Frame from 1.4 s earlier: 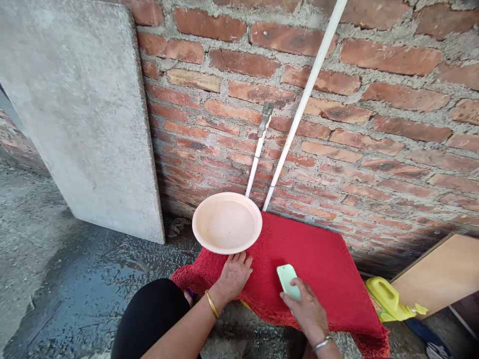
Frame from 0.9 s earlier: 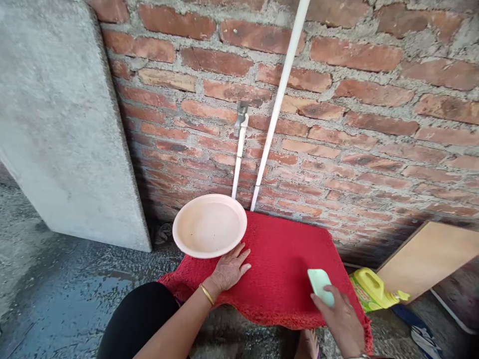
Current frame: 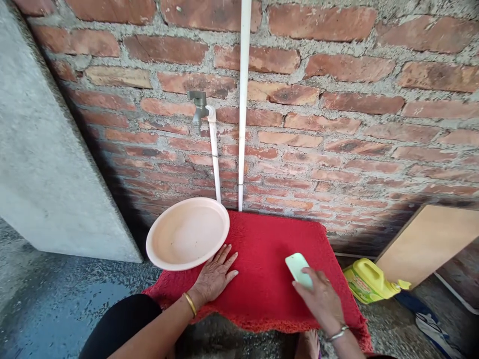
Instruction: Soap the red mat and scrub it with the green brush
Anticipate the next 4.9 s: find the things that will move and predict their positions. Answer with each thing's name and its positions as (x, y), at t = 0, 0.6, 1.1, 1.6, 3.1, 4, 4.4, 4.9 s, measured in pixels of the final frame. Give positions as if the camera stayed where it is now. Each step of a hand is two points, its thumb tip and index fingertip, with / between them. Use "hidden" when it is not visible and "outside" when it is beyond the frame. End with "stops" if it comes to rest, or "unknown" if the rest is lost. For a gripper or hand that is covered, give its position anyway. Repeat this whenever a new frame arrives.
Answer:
light green scrub brush: (299, 270) (330, 279) (290, 264) hidden (291, 267) (296, 271) (235, 266) (246, 255)
left hand: (234, 271)/(236, 254) (232, 270)/(235, 254) (232, 270)/(235, 255) (232, 267)/(235, 254) (234, 268)/(236, 254) (233, 269)/(235, 259) (222, 273)/(230, 267) (211, 286)/(216, 285)
right hand: (298, 283)/(300, 274) (325, 284)/(329, 279) (292, 275)/(292, 267) unknown

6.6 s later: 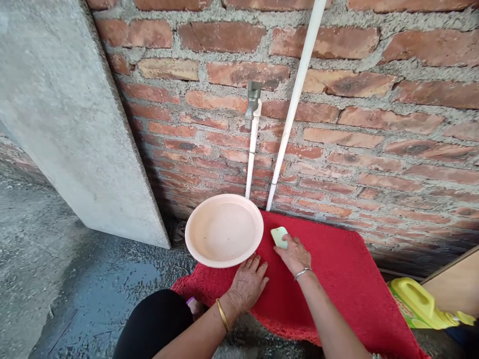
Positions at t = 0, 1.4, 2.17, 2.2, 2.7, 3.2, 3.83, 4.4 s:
light green scrub brush: (280, 237) (379, 267) (386, 266) (383, 263) (354, 251) (384, 282) (401, 296) (387, 283)
left hand: (265, 277)/(267, 263) (256, 268)/(262, 258) stops
right hand: (277, 246)/(282, 241) (375, 269)/(379, 270) (379, 272)/(381, 269) (379, 269)/(381, 267) (355, 264)/(355, 255) (383, 291)/(383, 286) (396, 298)/(399, 297) (390, 295)/(389, 288)

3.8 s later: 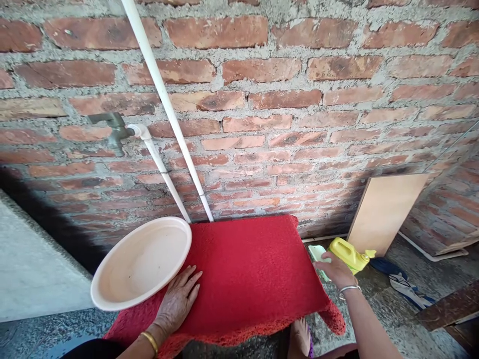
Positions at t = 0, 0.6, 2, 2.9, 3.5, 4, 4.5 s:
light green scrub brush: (320, 257) (308, 250) (243, 220) (248, 233) (251, 243) (214, 278) (308, 275)
left hand: (195, 285)/(201, 273) (196, 284)/(202, 272) (220, 276)/(220, 259) (201, 315)/(199, 280) (199, 332)/(201, 280) (198, 323)/(198, 282) (202, 325)/(198, 281)
right hand: (316, 260)/(320, 259) (309, 260)/(311, 254) (241, 228)/(246, 223) unknown

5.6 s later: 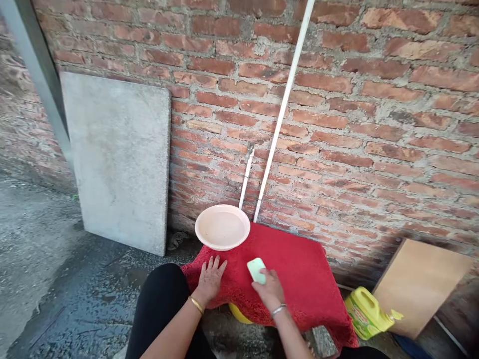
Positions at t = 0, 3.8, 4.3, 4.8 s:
light green scrub brush: (257, 271) hidden (270, 241) (268, 239)
left hand: (217, 278)/(226, 261) (250, 287)/(242, 252) (250, 286)/(241, 251) (253, 285)/(241, 251)

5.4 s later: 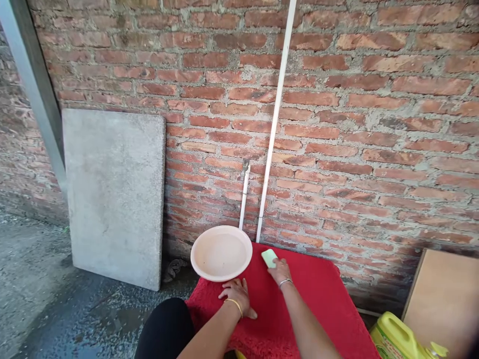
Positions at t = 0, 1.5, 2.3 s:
light green scrub brush: (269, 259) hidden (342, 302)

